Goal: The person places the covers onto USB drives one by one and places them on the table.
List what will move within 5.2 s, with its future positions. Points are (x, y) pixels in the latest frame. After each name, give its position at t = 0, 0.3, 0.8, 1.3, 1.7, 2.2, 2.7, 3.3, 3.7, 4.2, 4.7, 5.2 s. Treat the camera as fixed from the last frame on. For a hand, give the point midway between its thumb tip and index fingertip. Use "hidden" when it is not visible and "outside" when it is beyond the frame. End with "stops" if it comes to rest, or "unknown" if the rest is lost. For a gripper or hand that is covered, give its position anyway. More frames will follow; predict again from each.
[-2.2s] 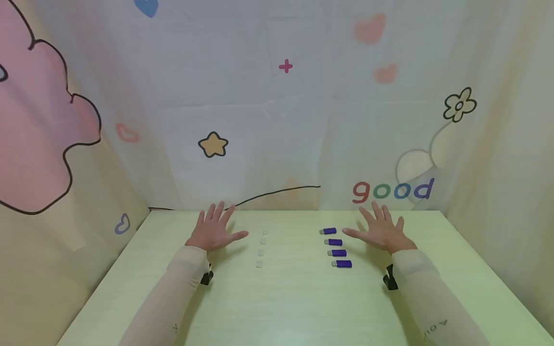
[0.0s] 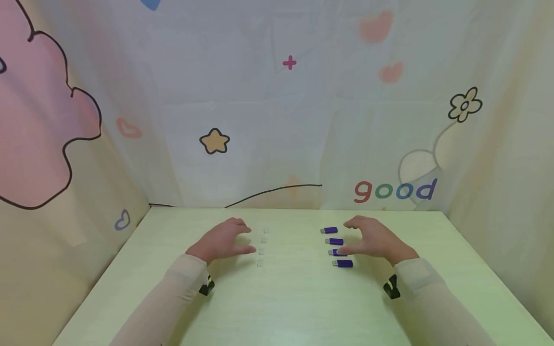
purple USB drive: (343, 263) (343, 263) (343, 263) (343, 263) (341, 263) (341, 262) (341, 263) (341, 264) (341, 263) (341, 259) (338, 257) (333, 254)
left hand: (256, 237) (258, 246) (262, 255) stops
right hand: (338, 234) (336, 242) (336, 254) (337, 258) (338, 260) (338, 261) (338, 261) (338, 261) (338, 262) (338, 258) (335, 256) (330, 254)

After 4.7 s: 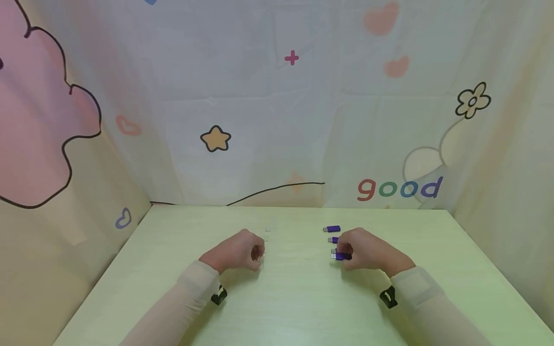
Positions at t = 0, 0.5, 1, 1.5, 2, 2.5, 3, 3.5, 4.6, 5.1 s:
purple USB drive: (341, 257) (335, 254) (328, 251) (321, 249) (315, 249) (311, 250) stops
clear USB cap: (261, 260) (262, 259) (266, 256) (273, 252) (281, 251) (287, 250) (293, 250) stops
left hand: (260, 256) (260, 255) (266, 255) (275, 249) (282, 249) (287, 247) (292, 248) stops
right hand: (338, 256) (332, 253) (325, 250) (319, 247) (312, 247) (308, 247) stops

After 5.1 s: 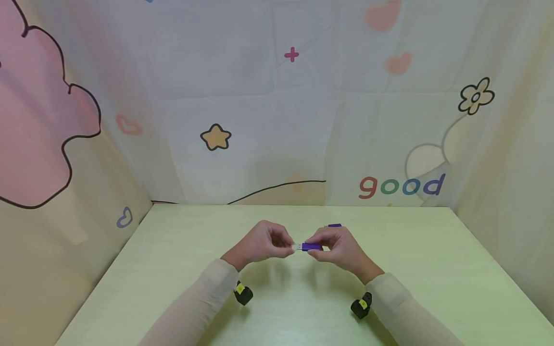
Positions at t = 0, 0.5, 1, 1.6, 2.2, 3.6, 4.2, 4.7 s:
purple USB drive: (310, 247) (309, 247) (309, 248) (308, 248) (306, 249) (302, 255) stops

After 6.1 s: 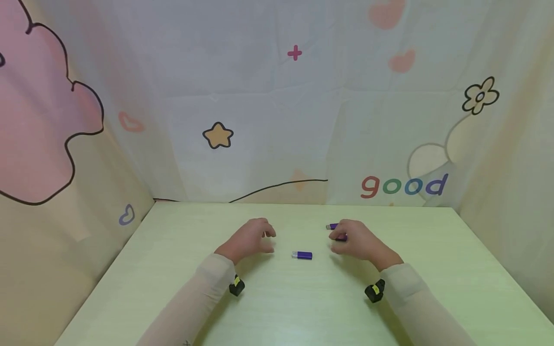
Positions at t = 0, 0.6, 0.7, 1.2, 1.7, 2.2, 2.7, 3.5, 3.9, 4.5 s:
left hand: (276, 240) (270, 241) (270, 241) (269, 242) (269, 244) (268, 244) (266, 244) (266, 245) (265, 243) (272, 245)
right hand: (329, 239) (335, 244) (336, 245) (338, 246) (338, 247) (338, 247) (338, 249) (337, 250) (335, 250) (328, 246)

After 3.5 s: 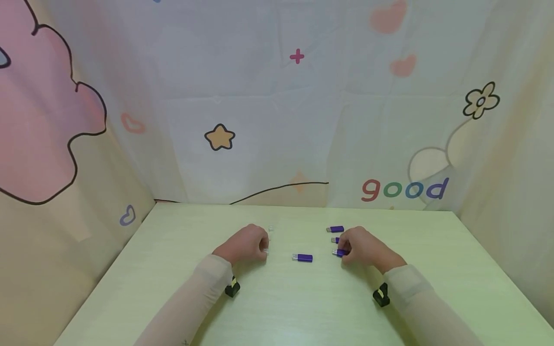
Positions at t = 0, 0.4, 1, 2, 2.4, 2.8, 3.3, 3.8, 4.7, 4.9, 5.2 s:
purple USB drive: (341, 253) (338, 253) (333, 249) (325, 247) (320, 246) (317, 247) (312, 247) (309, 249) stops
clear USB cap: (266, 251) (265, 251) (271, 248) (281, 246) (285, 246) (288, 247) (291, 247) stops
left hand: (267, 247) (266, 245) (273, 247) (283, 245) (287, 243) (288, 244) (291, 245) stops
right hand: (337, 252) (335, 252) (329, 248) (320, 247) (317, 244) (313, 245) (309, 245) (306, 246) stops

